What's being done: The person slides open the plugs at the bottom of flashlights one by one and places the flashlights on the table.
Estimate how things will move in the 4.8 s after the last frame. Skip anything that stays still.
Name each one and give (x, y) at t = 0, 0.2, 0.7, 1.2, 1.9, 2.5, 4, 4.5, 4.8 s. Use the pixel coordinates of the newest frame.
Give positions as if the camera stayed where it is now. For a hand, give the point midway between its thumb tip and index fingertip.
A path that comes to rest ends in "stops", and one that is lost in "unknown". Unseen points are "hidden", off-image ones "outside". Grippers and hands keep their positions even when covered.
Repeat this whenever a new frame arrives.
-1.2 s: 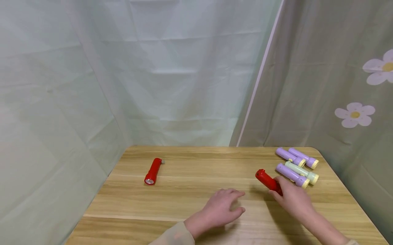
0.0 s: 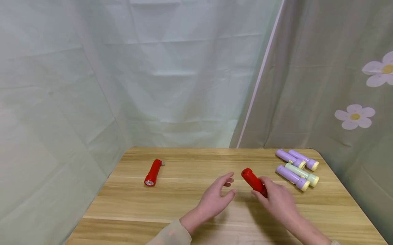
red flashlight: (255, 182) (253, 182) (245, 181) (243, 180) (240, 178) (236, 177) stops
left hand: (229, 181) (228, 179) (230, 174) (231, 173) (229, 173) (226, 171) stops
right hand: (249, 187) (248, 187) (240, 187) (237, 186) (235, 185) (233, 184) stops

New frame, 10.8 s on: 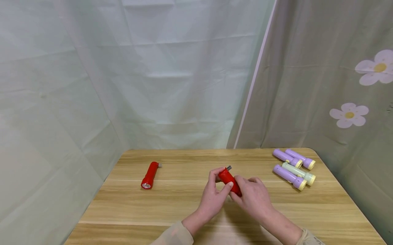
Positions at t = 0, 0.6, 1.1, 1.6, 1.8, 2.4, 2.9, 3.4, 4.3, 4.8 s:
red flashlight: (230, 182) (230, 182) (230, 182) (231, 182) (231, 182) (231, 181) (230, 179) (228, 178) (217, 179) (196, 177)
left hand: (222, 176) (223, 176) (222, 176) (223, 176) (223, 176) (221, 175) (224, 180) (223, 178) (210, 176) (190, 174)

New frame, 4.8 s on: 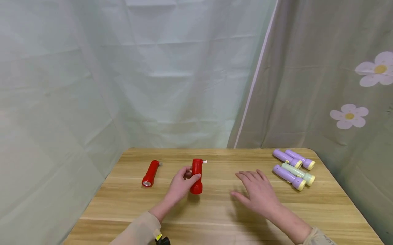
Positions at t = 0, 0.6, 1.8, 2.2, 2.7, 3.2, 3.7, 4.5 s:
red flashlight: (196, 176) (177, 173) (168, 172) stops
left hand: (191, 173) (171, 169) (160, 173) (158, 173) (158, 172) (159, 168) (168, 157) (198, 171)
right hand: (228, 184) (237, 185) (244, 189) (244, 189) (244, 190) (244, 190) (248, 187) (265, 180)

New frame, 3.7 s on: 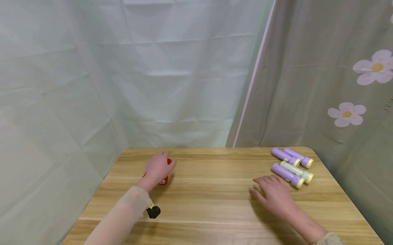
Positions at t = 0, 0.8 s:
left hand: (166, 157) (197, 170)
right hand: (247, 186) (264, 179)

